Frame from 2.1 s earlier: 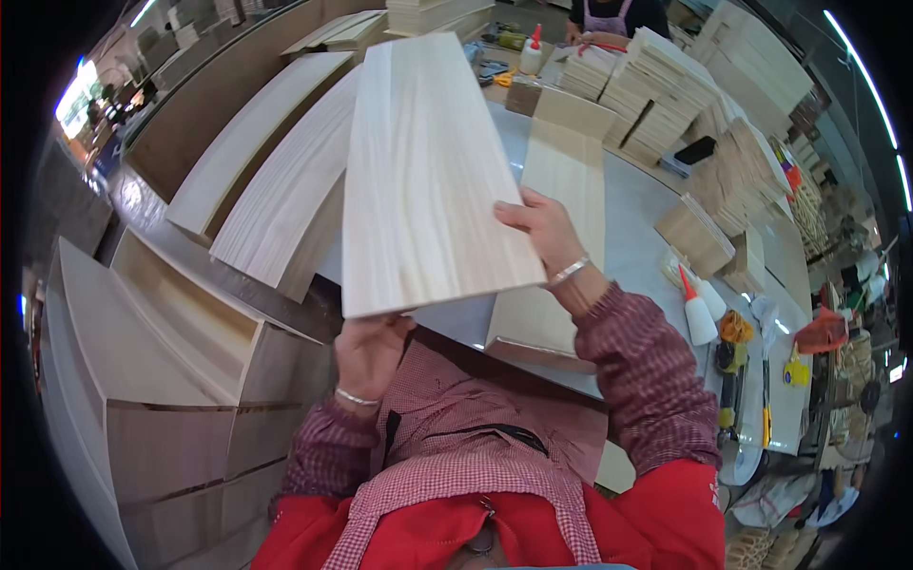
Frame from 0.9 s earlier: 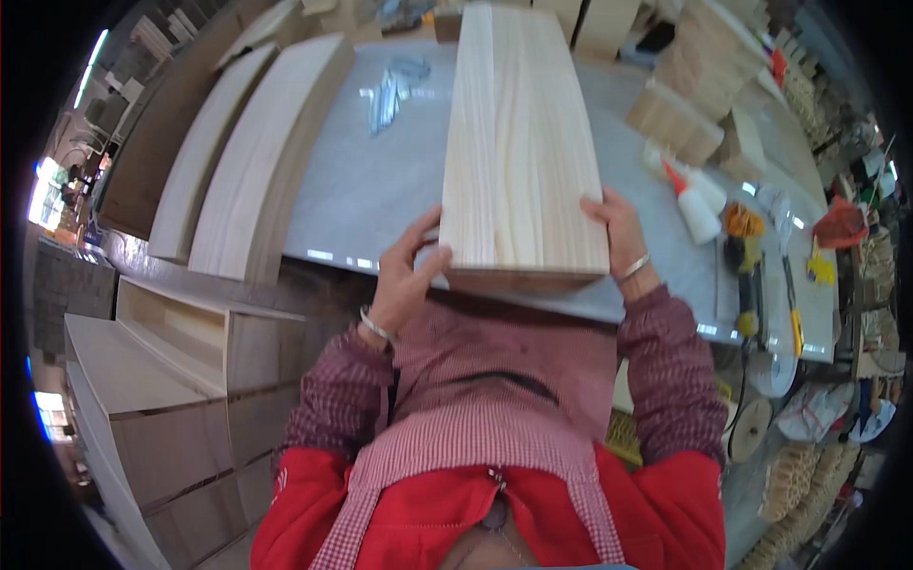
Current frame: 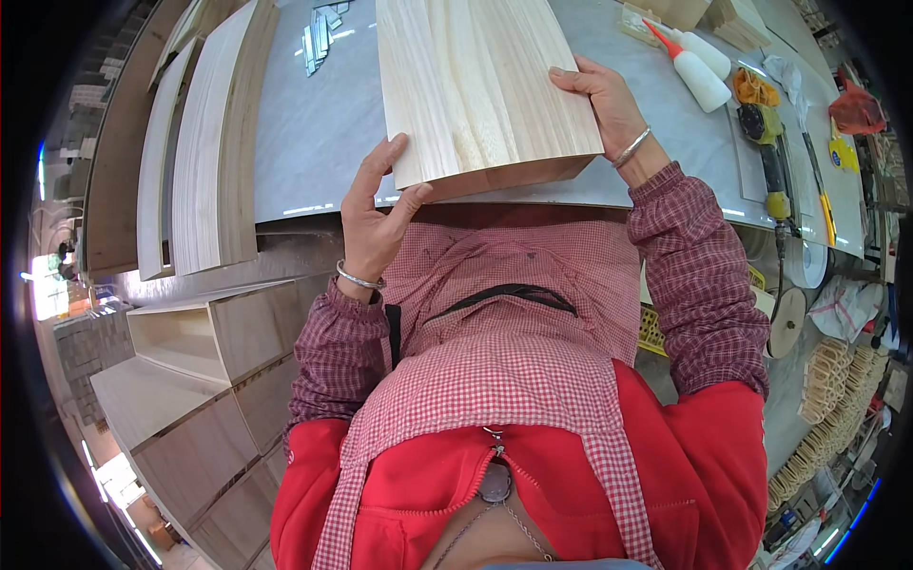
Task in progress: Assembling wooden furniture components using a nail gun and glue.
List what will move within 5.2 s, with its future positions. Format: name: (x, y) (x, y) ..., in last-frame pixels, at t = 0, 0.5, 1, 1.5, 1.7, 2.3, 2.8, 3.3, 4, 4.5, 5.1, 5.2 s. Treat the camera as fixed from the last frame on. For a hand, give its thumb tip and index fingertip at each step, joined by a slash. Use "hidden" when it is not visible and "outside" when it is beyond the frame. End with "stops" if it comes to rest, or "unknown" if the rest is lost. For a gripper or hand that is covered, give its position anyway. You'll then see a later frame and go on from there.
long pale wooden panel: (478, 60) (486, 73) (523, 74) (539, 78) (540, 76) (542, 76) (530, 77) (525, 78) (527, 74) (514, 84) (502, 87) (503, 87)
right hand: (557, 72)/(549, 61) (602, 145)/(602, 127) (629, 159)/(633, 147) (645, 155)/(649, 140) (645, 155)/(648, 142) (644, 158)/(646, 138) (631, 148)/(626, 128) (628, 144)/(619, 127) (626, 148)/(617, 131) (613, 152)/(601, 134) (626, 149)/(619, 134) (627, 148)/(620, 133)

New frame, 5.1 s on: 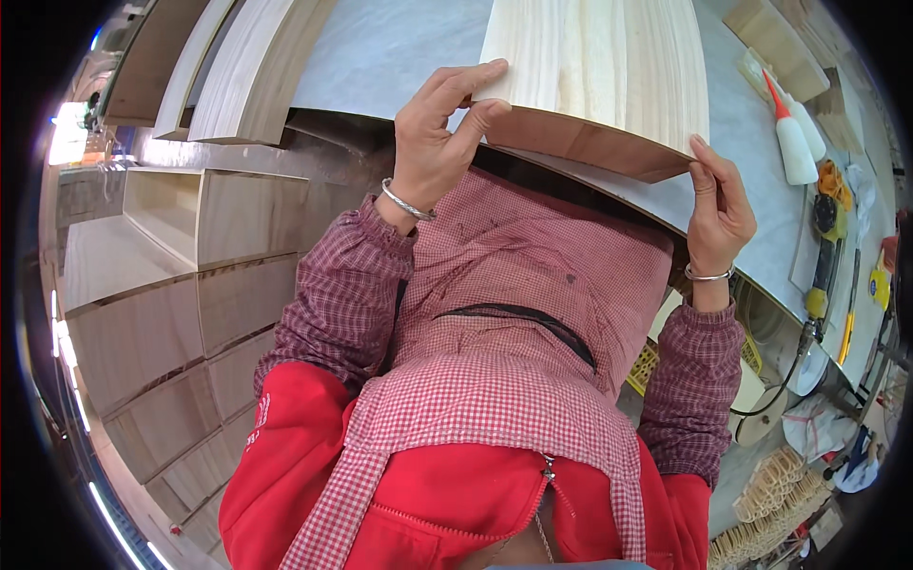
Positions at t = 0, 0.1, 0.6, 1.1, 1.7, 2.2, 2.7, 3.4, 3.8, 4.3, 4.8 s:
long pale wooden panel: (596, 46) (597, 46) (592, 50) (601, 53) (597, 55) (605, 56) (599, 50) (612, 54) (595, 38) (515, 53) (502, 61)
yellow pneumatic nail gun: (825, 251) (825, 251) (825, 251) (825, 251) (825, 251) (825, 251) (825, 251) (825, 251) (825, 251) (786, 234) (804, 251)
left hand: (504, 106)/(502, 68) (505, 105)/(503, 66) (503, 103)/(503, 71) (562, 108)/(595, 100) (550, 109)/(578, 97) (553, 108)/(585, 101) (547, 106)/(579, 98) (552, 109)/(583, 99) (528, 108)/(556, 95) (457, 123)/(477, 111) (466, 120)/(487, 105)
right hand: (693, 163)/(692, 145) (694, 162)/(693, 145) (694, 160)/(693, 142) (689, 160)/(688, 140) (675, 158)/(676, 127) (678, 157)/(677, 132) (671, 159)/(661, 125) (679, 156)/(677, 124) (755, 203)/(762, 180) (770, 273)/(796, 260) (786, 280)/(793, 268)

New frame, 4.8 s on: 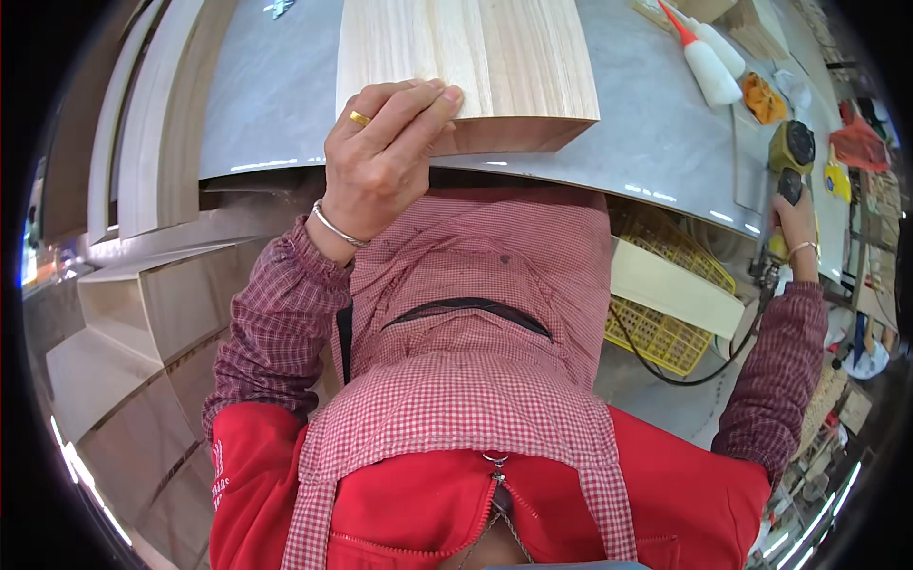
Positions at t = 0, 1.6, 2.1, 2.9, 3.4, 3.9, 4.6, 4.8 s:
long pale wooden panel: (464, 40) (478, 34) (472, 21) (474, 18) (482, 8) (501, 1) outside (514, 2)
yellow pneumatic nail gun: (789, 174) (756, 170) (724, 128) (720, 142) (704, 105) (708, 100) (725, 114) (730, 120)
left hand: (433, 119)/(458, 95) (471, 112)/(488, 91) (491, 106)/(501, 93) (490, 102)/(495, 94) (459, 86)/(470, 78) (484, 88)/(501, 69) (462, 86)/(459, 76) (458, 95)/(446, 89)
right hand: (781, 206)/(783, 193) (733, 242)/(721, 220) (692, 235)/(686, 215) (683, 246)/(678, 226) (673, 229)/(668, 209) (676, 228)/(674, 207) (686, 222)/(673, 198) (696, 226)/(686, 210)

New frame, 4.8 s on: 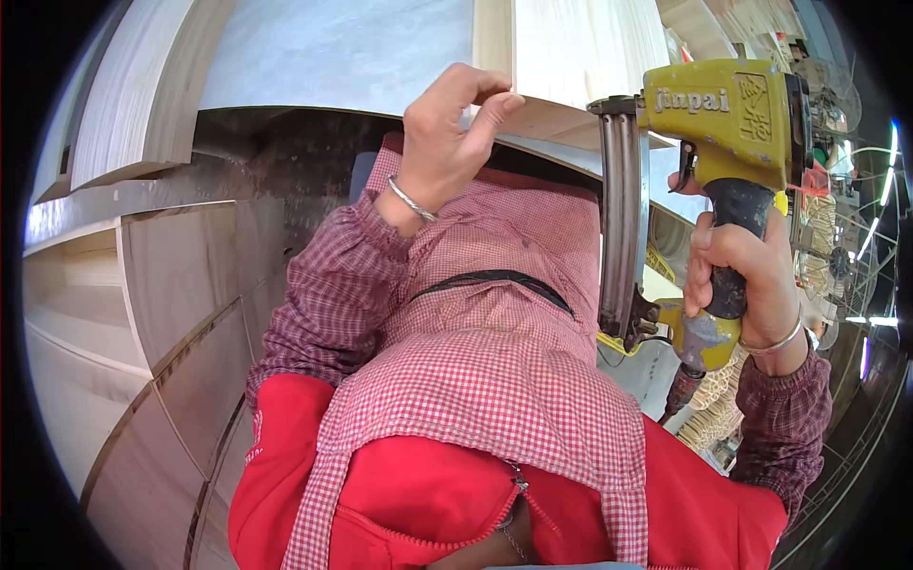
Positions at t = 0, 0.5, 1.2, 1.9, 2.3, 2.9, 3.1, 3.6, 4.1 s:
long pale wooden panel: (588, 37) (591, 33) (592, 27) (598, 2) (603, 1) (597, 4) (578, 33) outside outside
wooden base with upright end pieces: (556, 124) (556, 124) (556, 124) (556, 124) (556, 124) (556, 124) (554, 135) (536, 142) (508, 63)
yellow pneumatic nail gun: (723, 167) (724, 167) (721, 170) (706, 137) (706, 133) (729, 147) (761, 186) (717, 194) (710, 189)
left hand: (515, 98)/(507, 91) (523, 97)/(515, 97) (543, 58)/(518, 85) (558, 57)/(527, 78) (566, 57)/(534, 79) (551, 60)/(525, 84) (503, 67)/(496, 93) (419, 111)/(437, 114) (233, 123)/(266, 108)
right hand: (702, 234)/(691, 222) (704, 236)/(693, 220) (711, 240)/(700, 229) (698, 232)/(700, 232) (696, 229)/(698, 228) (708, 229)/(708, 230) (740, 227)/(738, 229) (705, 214)/(720, 208) (685, 199)/(710, 201)

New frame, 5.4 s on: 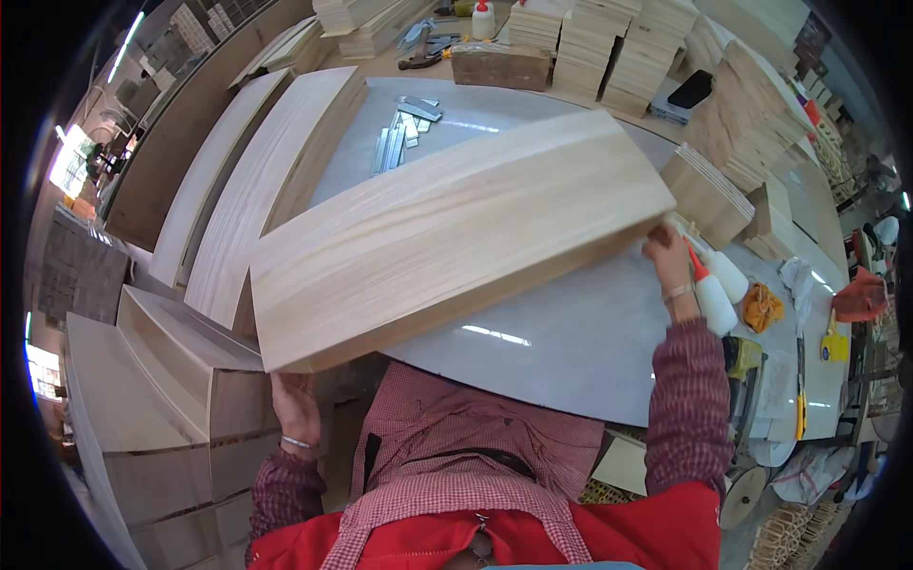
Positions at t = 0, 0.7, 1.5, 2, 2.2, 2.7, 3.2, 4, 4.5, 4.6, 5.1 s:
long pale wooden panel: (456, 221) (539, 331) (578, 253) (568, 297) (566, 295) (573, 299) (572, 298) (575, 300) (575, 305) (574, 304) (570, 311)
wooden base with upright end pieces: (478, 299) (470, 401) (497, 300) (531, 415) (574, 423) stops
left hand: (270, 365)/(288, 350) (295, 278)/(323, 274) (457, 257)/(476, 256) (467, 374)/(466, 328) (481, 372)/(476, 325) (478, 365)/(474, 326) (477, 362)/(479, 330) (475, 362)/(474, 327) (475, 361)/(477, 330) (477, 361)/(479, 329) (523, 372)/(550, 360)
right hand: (647, 246)/(650, 225) (645, 510)/(668, 485) (520, 444)/(528, 425) (544, 408)/(542, 395) (639, 401)/(645, 387) (625, 383)/(628, 371) (622, 382)/(625, 374) (620, 390)/(628, 380) (624, 389)/(633, 373) (624, 386)/(631, 372) (624, 385)/(625, 375)

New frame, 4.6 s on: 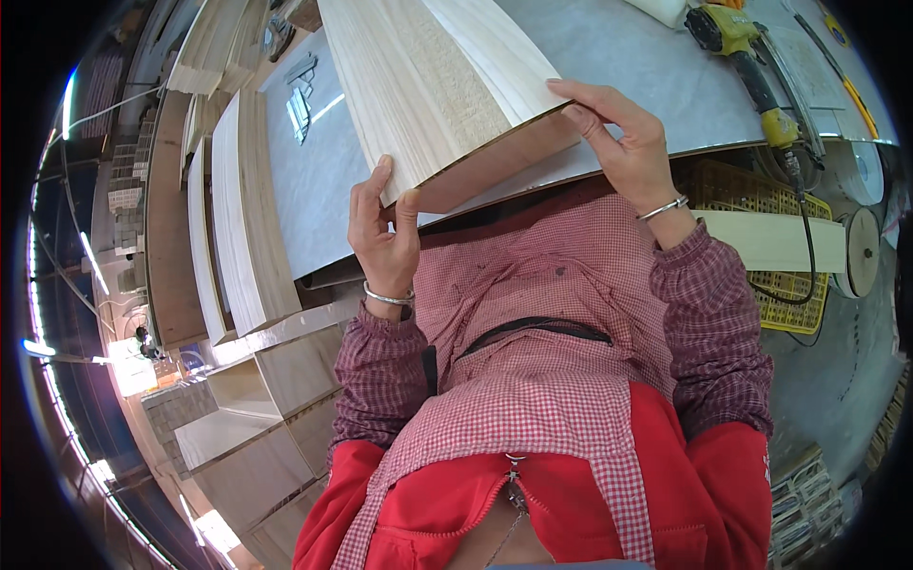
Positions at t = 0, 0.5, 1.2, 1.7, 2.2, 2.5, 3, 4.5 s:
long pale wooden panel: (435, 71) (433, 78) (439, 71) (442, 51) (437, 46) (424, 42) (433, 44) (448, 47)
left hand: (416, 189)/(390, 159) (455, 164)/(456, 131) (476, 154)/(487, 126) (470, 160)/(481, 132) (470, 161)/(483, 132) (471, 166)/(482, 134) (469, 163)/(480, 135) (464, 165)/(474, 137)
right hand: (575, 110)/(563, 88) (578, 110)/(556, 94) (578, 109)/(566, 88) (575, 119)/(573, 101) (574, 122)/(574, 104) (576, 128)/(573, 108) (577, 129)/(572, 104) (569, 133)/(566, 109)

